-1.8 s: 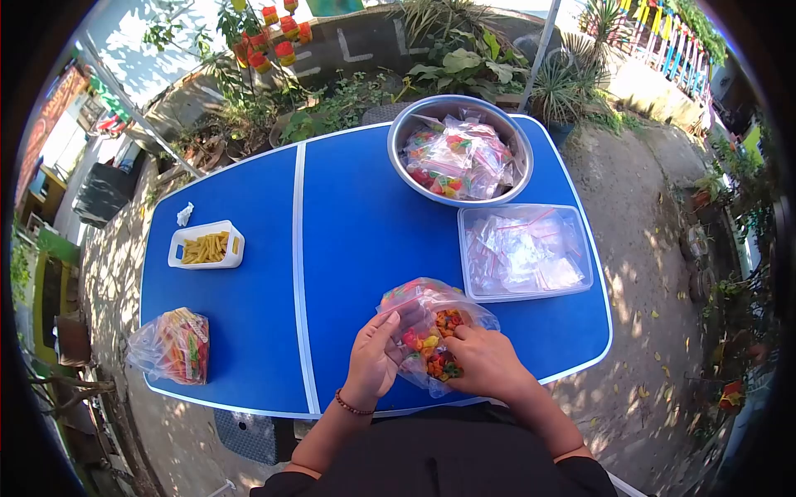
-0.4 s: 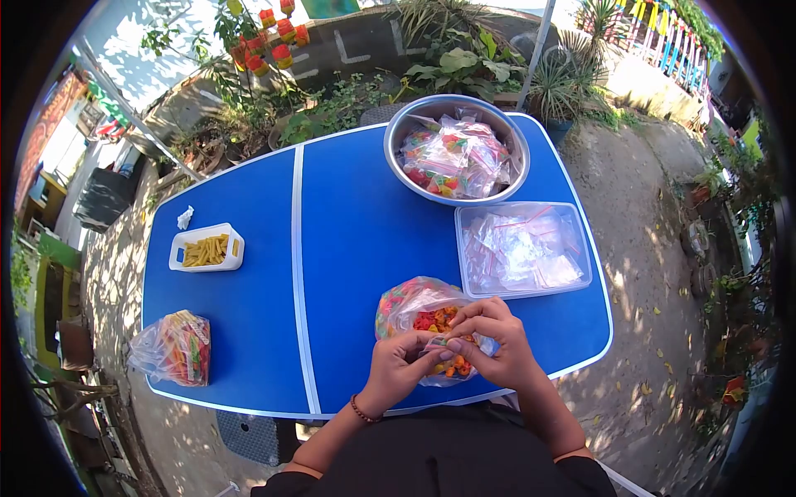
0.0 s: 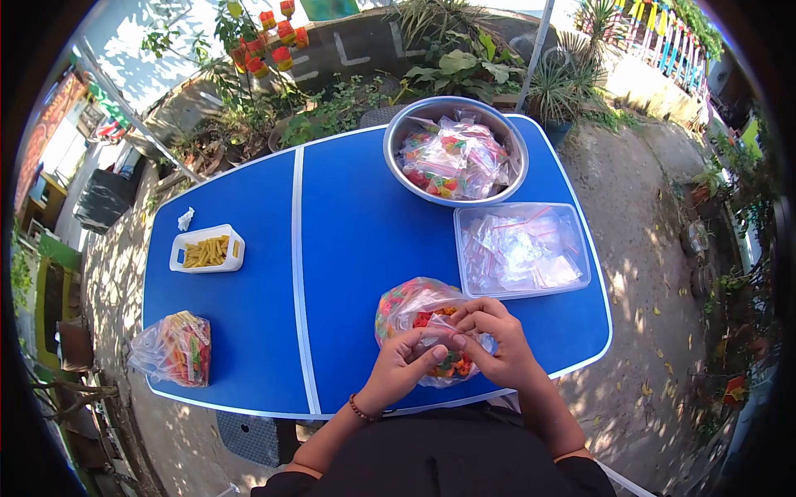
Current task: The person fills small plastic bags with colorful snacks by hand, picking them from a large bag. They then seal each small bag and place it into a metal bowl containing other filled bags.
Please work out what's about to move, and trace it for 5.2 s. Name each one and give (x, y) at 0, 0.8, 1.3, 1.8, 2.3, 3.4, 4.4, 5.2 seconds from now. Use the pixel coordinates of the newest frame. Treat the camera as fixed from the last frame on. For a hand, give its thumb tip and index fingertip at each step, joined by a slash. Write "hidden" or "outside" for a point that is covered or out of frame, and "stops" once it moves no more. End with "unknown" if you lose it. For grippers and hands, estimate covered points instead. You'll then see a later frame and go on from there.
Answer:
small clear zip bag: (440, 347) (453, 340) (454, 337) (455, 337) (446, 339) (439, 348) (460, 263) (468, 159)
left hand: (445, 354)/(449, 337) (448, 364)/(456, 330) (442, 367)/(451, 332) (442, 364)/(451, 333) (435, 343)/(437, 333) (442, 348)/(435, 346) (433, 307)/(424, 277) (429, 286)/(426, 266)
right hand: (458, 340)/(458, 335) (474, 319)/(478, 302) (469, 326)/(474, 295) (468, 329)/(473, 296) (464, 346)/(463, 331) (458, 350)/(458, 341) (479, 267)/(478, 256) (474, 191)/(472, 162)

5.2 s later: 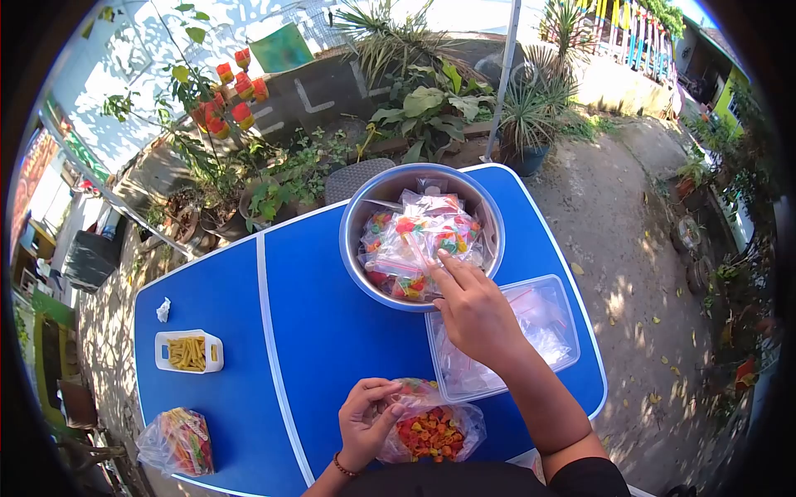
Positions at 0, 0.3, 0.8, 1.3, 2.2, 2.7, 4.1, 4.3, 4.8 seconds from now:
small clear zip bag: (434, 250) (454, 254) stops
small clear zip bag: hidden hidden hidden hidden (382, 423) (356, 451) (383, 450) (386, 450) (395, 456)
left hand: (401, 406)/(397, 385) (409, 428)/(406, 408) (450, 460)/(451, 439) (498, 451)/(504, 430) (370, 452)/(391, 427) (357, 455)/(378, 445) (388, 449)/(397, 435) (391, 447)/(399, 435) (409, 457)/(405, 446)
right hand: (442, 299)/(437, 265) (431, 386)/(424, 358) (478, 436)/(475, 425) (514, 382)/(517, 365) (413, 438)/(407, 437) (396, 455)/(381, 433) (440, 441)/(428, 434) (434, 441)/(423, 432) (443, 449)/(433, 445)

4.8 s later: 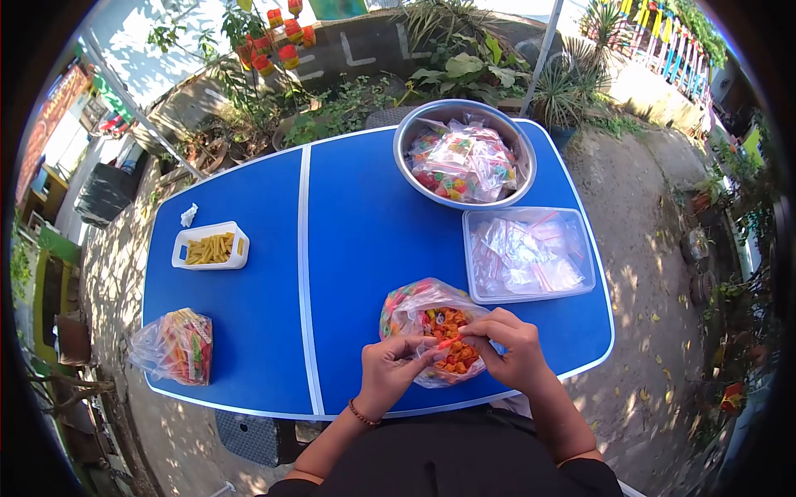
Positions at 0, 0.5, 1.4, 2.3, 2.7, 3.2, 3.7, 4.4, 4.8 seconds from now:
small clear zip bag: (420, 352) (432, 356) (427, 352) (409, 338) (413, 340) (427, 351) (422, 346) (400, 332) (423, 346)
left hand: (434, 353)/(431, 342) (443, 356)/(446, 337) (437, 352)/(434, 339) (409, 331)/(412, 321) (416, 337)/(420, 327) (436, 355)/(432, 337) (423, 340)/(431, 328) (385, 320)/(400, 312) (430, 346)/(429, 334)
right hand: (474, 339)/(466, 329) (462, 346)/(451, 345) (454, 342)/(449, 330) (432, 353)/(431, 336) (450, 339)/(449, 328) (452, 347)/(451, 339) (457, 334)/(447, 327) (446, 342)/(447, 334) (456, 339)/(458, 325)

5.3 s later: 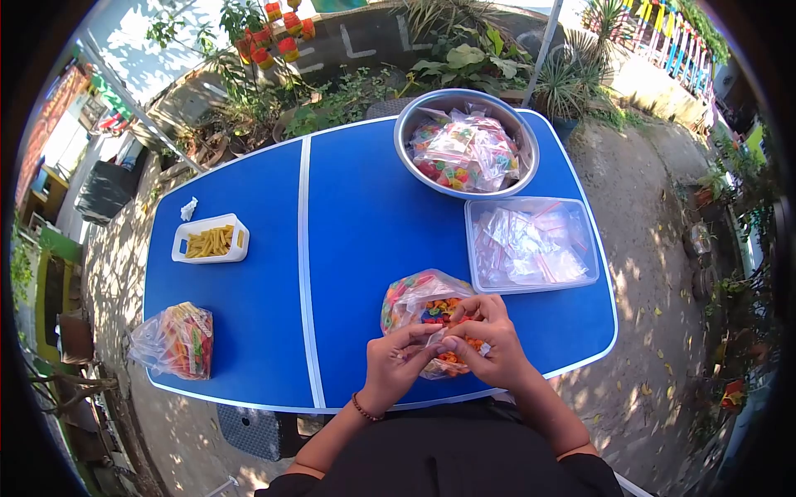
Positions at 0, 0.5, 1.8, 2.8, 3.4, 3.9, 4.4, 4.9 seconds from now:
small clear zip bag: (429, 343) (406, 328) (433, 346) (409, 331) (435, 351) (440, 350) (456, 335) (444, 345)
left hand: (441, 346)/(438, 324) (407, 320)/(407, 313) (440, 349)/(437, 326) (394, 313)/(414, 309) (441, 348)/(440, 329) (440, 344)/(455, 336) (444, 353)/(448, 323) (439, 346)/(442, 331)
right hand: (454, 337)/(449, 336) (450, 326)/(449, 305) (453, 344)/(451, 335) (460, 329)/(459, 319) (455, 341)/(458, 331) (457, 340)/(455, 337) (484, 309)/(473, 317) (459, 343)/(458, 335)

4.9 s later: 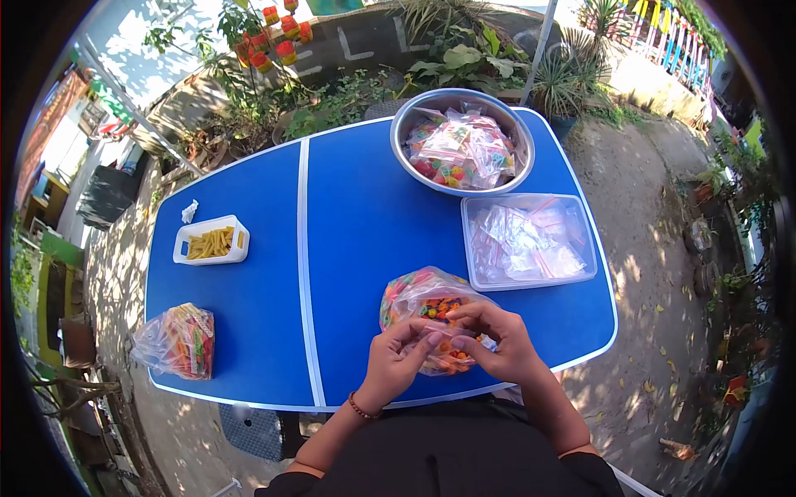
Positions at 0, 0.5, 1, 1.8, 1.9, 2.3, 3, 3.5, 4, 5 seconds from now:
small clear zip bag: (440, 339) (442, 341) (436, 344) (450, 340) (452, 331) (456, 272) (445, 135) (435, 139) stops
left hand: (437, 342)/(439, 327) (429, 336)/(426, 329) (438, 342)/(434, 338) (457, 339)/(450, 331) (462, 332)/(453, 315) (445, 289)/(429, 263) (433, 275)/(419, 256) (433, 286)/(419, 257) (461, 313)/(451, 279) (487, 307)/(480, 274)
right hand: (456, 338)/(455, 330) (462, 337)/(465, 328) (451, 344)/(449, 336) (466, 344)/(465, 334) (470, 335)/(468, 325) (483, 254)/(474, 237) (437, 174)/(451, 147) (447, 186)/(447, 154) (487, 283)/(485, 266) (551, 256)/(551, 244)

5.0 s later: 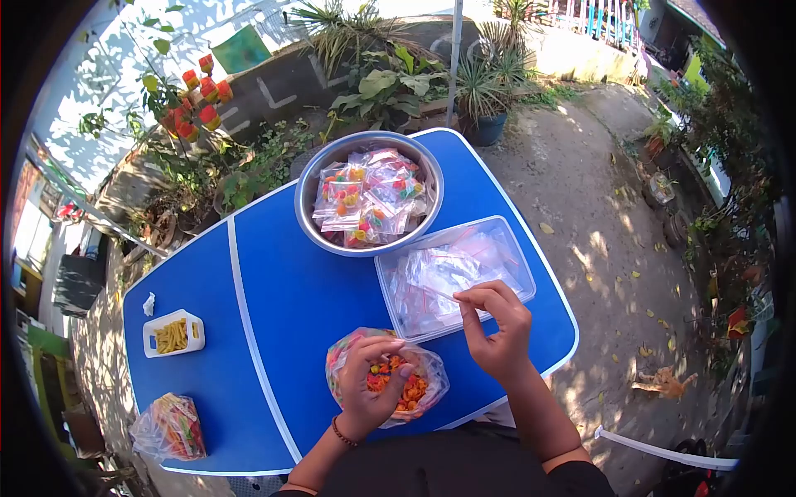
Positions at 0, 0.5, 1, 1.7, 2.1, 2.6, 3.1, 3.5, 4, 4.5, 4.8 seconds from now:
small clear zip bag: (435, 291) (332, 392) (343, 398) (357, 405) (349, 387) (361, 396) (361, 391) (341, 385) (345, 389) (363, 393) (360, 396)
left hand: (409, 368)/(392, 341) (347, 397)/(336, 371) (348, 395)/(344, 384) (373, 402)/(369, 384) (348, 385)/(354, 375) (366, 395)/(364, 382) (366, 392)/(366, 379) (337, 380)/(345, 370) (345, 384)/(348, 374) (368, 394)/(361, 381) (375, 398)/(367, 383)
right hand: (465, 305)/(460, 295) (360, 384)/(341, 384) (374, 388)/(371, 376) (368, 397)/(370, 393) (390, 390)/(385, 380) (378, 373)/(376, 369) (373, 380)/(372, 378) (377, 398)/(375, 383) (386, 388)/(380, 375) (383, 378)/(369, 367) (382, 392)/(371, 385)

